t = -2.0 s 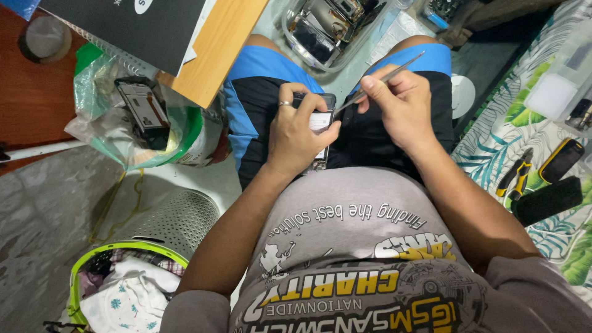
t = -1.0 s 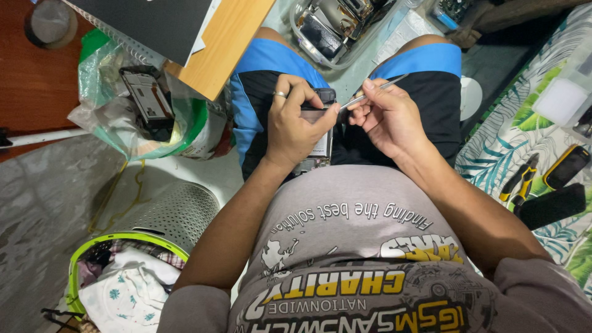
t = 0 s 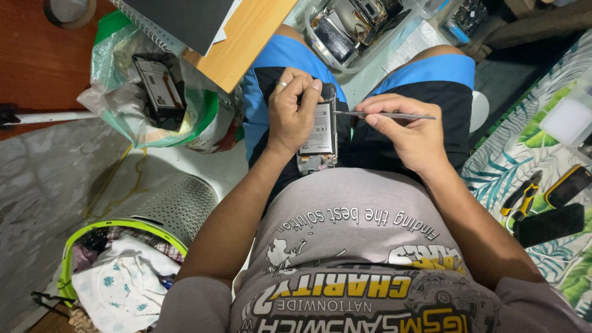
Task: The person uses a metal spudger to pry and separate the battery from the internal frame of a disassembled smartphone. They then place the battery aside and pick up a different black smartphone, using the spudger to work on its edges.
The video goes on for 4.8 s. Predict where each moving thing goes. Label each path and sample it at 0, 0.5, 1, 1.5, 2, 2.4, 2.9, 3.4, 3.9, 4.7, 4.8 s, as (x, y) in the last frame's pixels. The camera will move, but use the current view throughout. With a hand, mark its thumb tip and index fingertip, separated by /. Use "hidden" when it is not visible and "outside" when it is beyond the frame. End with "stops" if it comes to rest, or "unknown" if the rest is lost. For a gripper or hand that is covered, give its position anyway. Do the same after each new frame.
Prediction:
opened smartphone with exposed battery: (319, 130) (317, 128) (316, 127) (320, 83) stops
metal spudger: (385, 115) (385, 105) (379, 101) (396, 57) (396, 61) (383, 65) (385, 63) (394, 64) (380, 64) (378, 69) (392, 68)
left hand: (319, 82)/(315, 95) (317, 78)/(314, 95) (314, 78)/(313, 96) (299, 46)/(299, 10) (286, 38)/(318, 13) (290, 36)/(324, 14) (292, 36)/(324, 19) (293, 37)/(324, 25) (292, 37)/(324, 22) (298, 36)/(327, 24) (299, 38)/(325, 26)
right hand: (369, 118)/(368, 113) (369, 104)/(364, 105) (366, 97)/(360, 103) (365, 57)/(358, 60) (372, 56)/(360, 61) (375, 57)/(357, 65) (374, 55)/(360, 65) (373, 61)/(366, 67) (366, 61)/(355, 71) (365, 65)/(352, 76) (369, 68)/(359, 74)

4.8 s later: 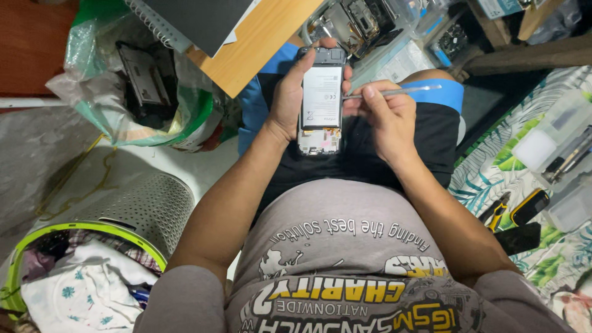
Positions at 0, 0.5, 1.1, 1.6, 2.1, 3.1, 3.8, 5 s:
metal spudger: (392, 92) (387, 90) (387, 94) (386, 94) (377, 96) (386, 95) (389, 97) (378, 98)

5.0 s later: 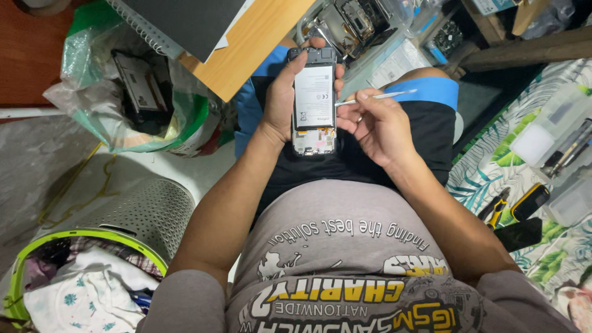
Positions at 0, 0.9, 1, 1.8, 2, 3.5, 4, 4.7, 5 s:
metal spudger: (376, 97) (386, 102) (383, 102) (378, 99) (385, 109) (387, 104) (377, 100) (377, 103) (389, 97)
left hand: (301, 54)/(323, 46) (304, 54)/(326, 44) (301, 54)/(323, 44) (299, 55)/(321, 46) (302, 53)/(323, 45) (306, 55)/(326, 45) (300, 53)/(320, 44) (300, 54)/(320, 43) (295, 55)/(313, 39)
right hand: (365, 93)/(356, 100) (363, 98)/(355, 103) (362, 99)/(354, 104) (364, 95)/(357, 102) (360, 106)/(351, 109) (362, 101)/(354, 105) (361, 96)/(355, 103) (356, 105)/(351, 110) (384, 89)/(372, 100)

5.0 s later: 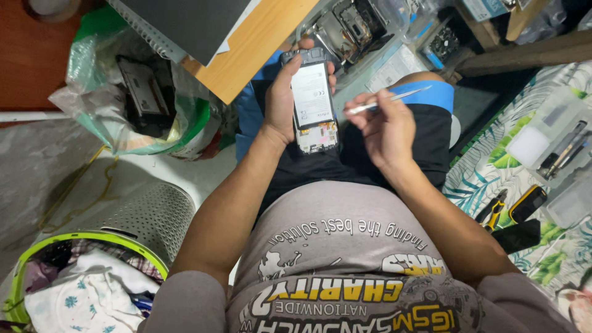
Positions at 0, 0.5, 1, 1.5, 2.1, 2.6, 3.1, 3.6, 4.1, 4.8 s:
opened smartphone with exposed battery: (312, 100) (322, 93) (364, 132) (328, 114) (327, 117) stops
metal spudger: (388, 99) (378, 110) (381, 76) (394, 86) (406, 94) (402, 85) (397, 67) (397, 66) (395, 68) (392, 74)
left hand: (296, 58)/(313, 43) (293, 56)/(308, 33) (350, 129)/(358, 102) (303, 73)/(356, 80) (305, 81)/(354, 85) (308, 82)/(355, 87) (314, 85)/(355, 100) (337, 97)/(351, 108) (337, 96)/(354, 109) (330, 94)/(351, 104)
right hand: (383, 91)/(372, 102) (350, 123)/(348, 115) (377, 89)/(378, 74) (434, 56)/(399, 69) (383, 98)/(386, 90) (380, 91)/(380, 85) (378, 76)/(379, 74) stops

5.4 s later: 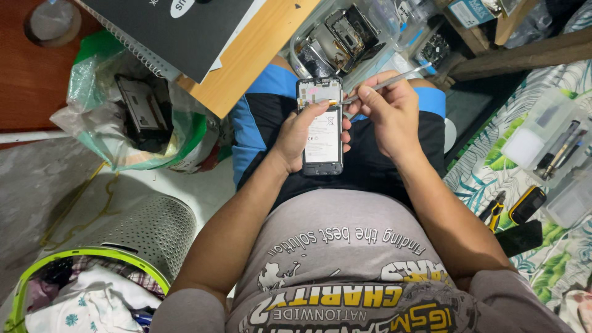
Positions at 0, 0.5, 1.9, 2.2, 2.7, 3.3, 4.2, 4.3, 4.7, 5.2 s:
left hand: (322, 103)/(342, 105) (323, 101)/(344, 108) (321, 101)/(344, 97) (321, 99)/(343, 93) stops

